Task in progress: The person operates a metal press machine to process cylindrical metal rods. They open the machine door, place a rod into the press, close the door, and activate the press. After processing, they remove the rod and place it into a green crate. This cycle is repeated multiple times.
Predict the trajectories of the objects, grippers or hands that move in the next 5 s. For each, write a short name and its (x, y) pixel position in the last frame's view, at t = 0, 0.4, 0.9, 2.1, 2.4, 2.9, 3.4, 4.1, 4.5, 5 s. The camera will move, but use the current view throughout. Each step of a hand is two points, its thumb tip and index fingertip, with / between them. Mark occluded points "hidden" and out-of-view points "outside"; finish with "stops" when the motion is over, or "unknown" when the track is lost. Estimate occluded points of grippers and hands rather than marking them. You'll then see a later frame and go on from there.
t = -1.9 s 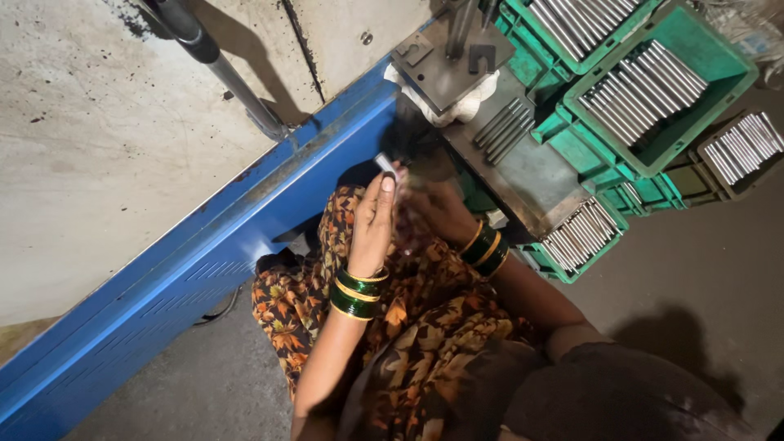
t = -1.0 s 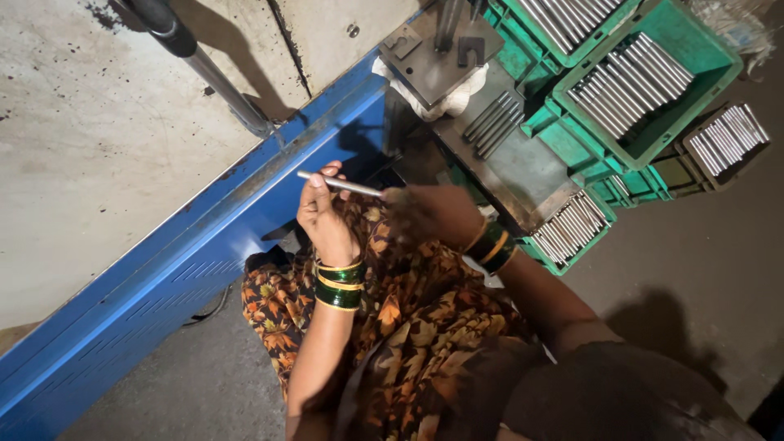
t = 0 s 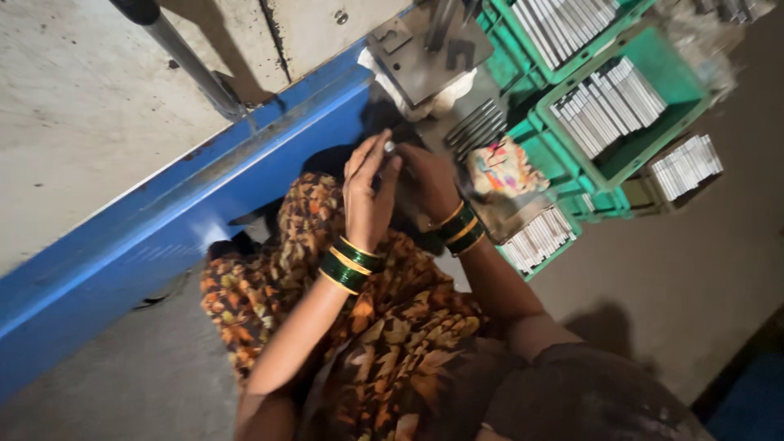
steel rod: (390, 149) (445, 76) (428, 64) (415, 28) (414, 26) (414, 34) (400, 120) (341, 140) (355, 145) (490, 75)
left hand: (397, 165)/(382, 136) (426, 161)/(416, 130) (430, 180)/(427, 162) (424, 178)/(423, 165) (424, 177)/(425, 163) (420, 179)/(419, 165) (387, 153)/(389, 130) (335, 157)/(335, 138) (347, 166)/(348, 143) (387, 184)/(390, 166)
right hand: (394, 172)/(393, 151) (426, 84)/(435, 77) (413, 76)/(419, 66) (398, 34)/(413, 18) (397, 33)/(410, 19) (398, 41)/(412, 32) (395, 119)/(392, 107) (335, 143)/(334, 117) (339, 144)/(339, 118) (469, 58)/(473, 64)

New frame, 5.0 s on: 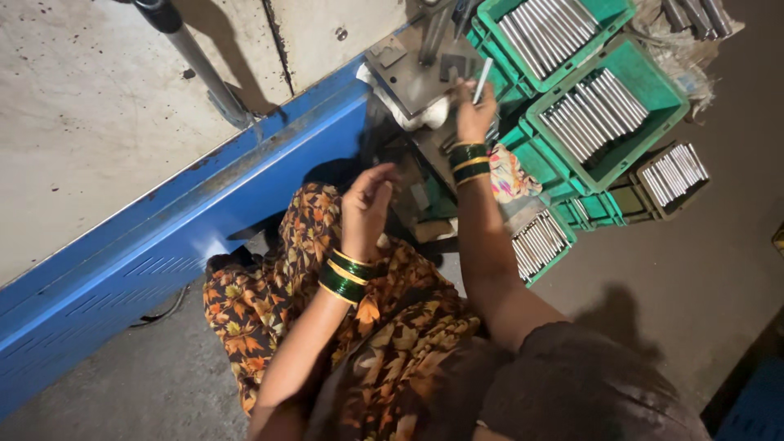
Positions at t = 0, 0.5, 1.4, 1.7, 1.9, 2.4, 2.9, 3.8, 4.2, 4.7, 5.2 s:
steel rod: (481, 83) (479, 79) (347, 165) (333, 184) (333, 186) (343, 189) (344, 196) (455, 108) (479, 77) (461, 138) (405, 154)
dark U-shaped snap gauge: (453, 66) (461, 83) (327, 169) (330, 181) (330, 183) (329, 185) (342, 185) (440, 117) (453, 69) stops
left hand: (390, 184)/(393, 167) (396, 190)/(402, 178) (304, 166)/(322, 167) (305, 169)/(327, 178) (305, 168)/(328, 183) (306, 168)/(324, 179) (326, 170)/(346, 181) (389, 187)/(396, 179) (382, 188)/(398, 186) (391, 193)/(406, 191) (378, 187)/(380, 170)
right hand: (462, 69)/(466, 74) (457, 70)/(456, 81) (349, 175)/(347, 154) (337, 191)/(343, 177) (338, 195)/(344, 181) (356, 188)/(354, 182) (349, 199)/(350, 193) (434, 118)/(435, 113) (466, 82)/(471, 70) (454, 144)/(459, 141) (405, 168)/(402, 159)

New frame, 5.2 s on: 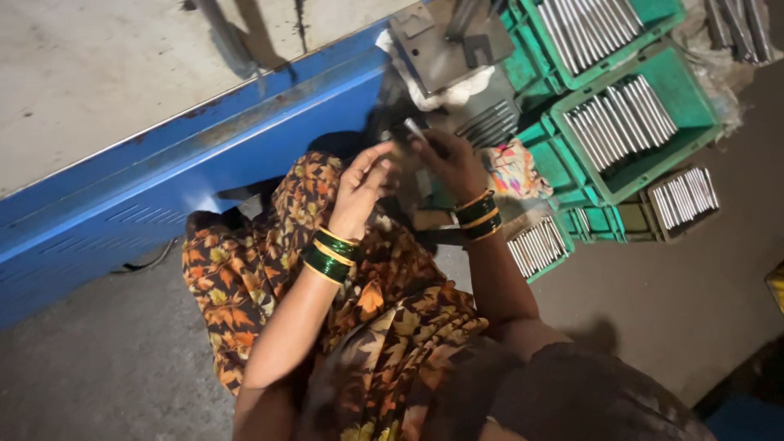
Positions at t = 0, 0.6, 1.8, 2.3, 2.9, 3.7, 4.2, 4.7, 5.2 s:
steel rod: (419, 134) (392, 160) (403, 76) (390, 136) (333, 172) (334, 182) (351, 185) (381, 154) (449, 46)
notched steel snap gauge: (414, 23) (414, 23) (415, 55) (353, 150) (336, 165) (340, 173) (360, 180) (370, 173) (418, 62)
left hand: (386, 164)/(391, 147) (393, 175)/(394, 151) (374, 169)/(384, 155) (344, 150)/(353, 147) (314, 149)/(328, 162) (316, 149)/(336, 171) (337, 149)/(348, 170) (349, 154)/(366, 160) (341, 154)/(360, 150)
right hand: (417, 148)/(415, 139) (391, 161)/(386, 152) (407, 72)/(410, 55) (363, 148)/(358, 138) (351, 178)/(346, 161) (351, 187)/(346, 170) (352, 211)/(360, 186) (367, 168)/(374, 173) (434, 44)/(426, 50)

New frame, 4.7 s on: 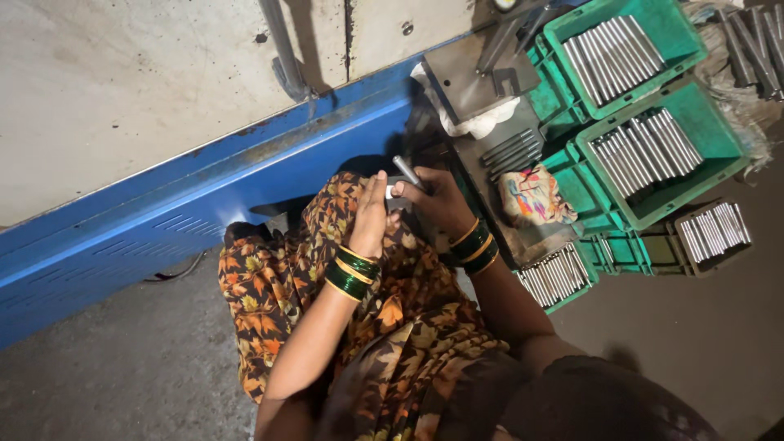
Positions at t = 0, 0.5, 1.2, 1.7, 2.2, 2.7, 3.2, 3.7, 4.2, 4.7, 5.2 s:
steel rod: (409, 174) (475, 79) (412, 162) (408, 186) (415, 188) (424, 151) (425, 170) (423, 190) (451, 191) (461, 182) (467, 183)
notched steel snap gauge: (397, 192) (445, 93) (464, 58) stops
left hand: (379, 173)/(393, 180) (371, 173)/(389, 171) (371, 170)/(394, 154) (405, 195)/(412, 175) (413, 197)/(418, 176) (400, 188)/(411, 175) (407, 191)/(410, 160) (420, 201)/(426, 179) (431, 203)/(430, 174) (440, 209)/(442, 188) (437, 214)/(443, 204)
right hand: (395, 186)/(401, 191) (462, 78)/(454, 82) (419, 162)/(402, 165) (392, 194)/(393, 168) (398, 191)/(397, 169) (431, 158)/(436, 152) (412, 174)/(421, 155) (417, 191)/(415, 170) (441, 190)/(444, 172) (453, 188)/(453, 174) (475, 178)/(465, 172)

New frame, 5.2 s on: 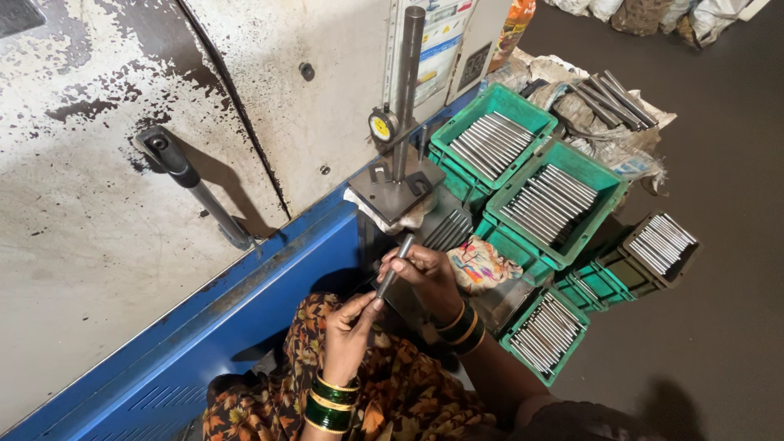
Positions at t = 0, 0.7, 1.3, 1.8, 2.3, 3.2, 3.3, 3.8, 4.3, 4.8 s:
steel rod: (393, 268) (390, 263) (436, 194) (497, 103) (509, 118) hidden hidden hidden hidden hidden
left hand: (380, 303)/(383, 293) (383, 305)/(391, 297) (391, 300)/(403, 298) (393, 289)/(404, 288) (400, 277)/(411, 277) (397, 298)/(409, 298) (394, 301)/(406, 301) (388, 315)/(402, 313) (389, 312)/(402, 312) (379, 303)/(379, 279)
right hand: (394, 262)/(387, 260) (385, 266)/(375, 259) (433, 197)/(429, 187) (490, 106)/(497, 92) (484, 113)/(497, 112) (450, 187)/(452, 181) (433, 216)/(430, 209) (425, 238)/(419, 228) (426, 230)/(417, 226) (391, 256)/(388, 241)

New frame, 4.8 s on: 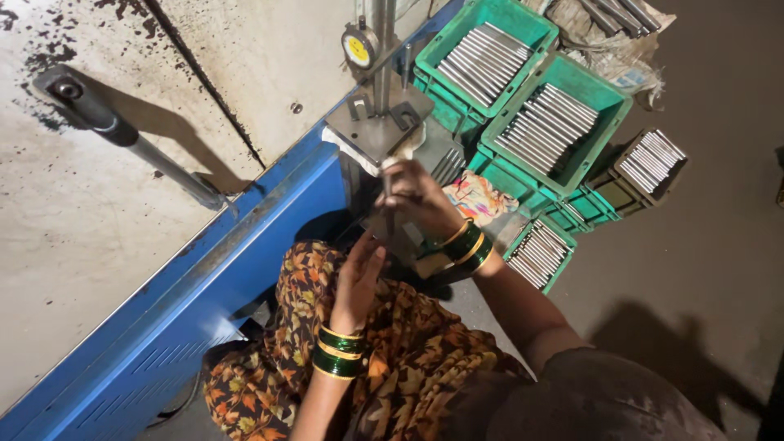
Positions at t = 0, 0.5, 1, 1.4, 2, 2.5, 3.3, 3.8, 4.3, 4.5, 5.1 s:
steel rod: (388, 202) (369, 214) (370, 219) (357, 232) (348, 249) (347, 229) outside outside outside outside outside
left hand: (381, 252)/(377, 228) (378, 262)/(379, 244) (357, 258)/(356, 241) (350, 259)/(344, 239) (345, 263)/(341, 244) (324, 259)/(323, 239) (191, 137)/(197, 145) (197, 139)/(199, 141) (197, 144)/(198, 145) stops
right hand: (390, 203)/(386, 187) (370, 213)/(367, 182) (360, 219)/(353, 229) (373, 196)/(361, 222) (342, 227)/(324, 247) (363, 196)/(348, 212) (267, 9)/outside (245, 1)/outside outside outside outside

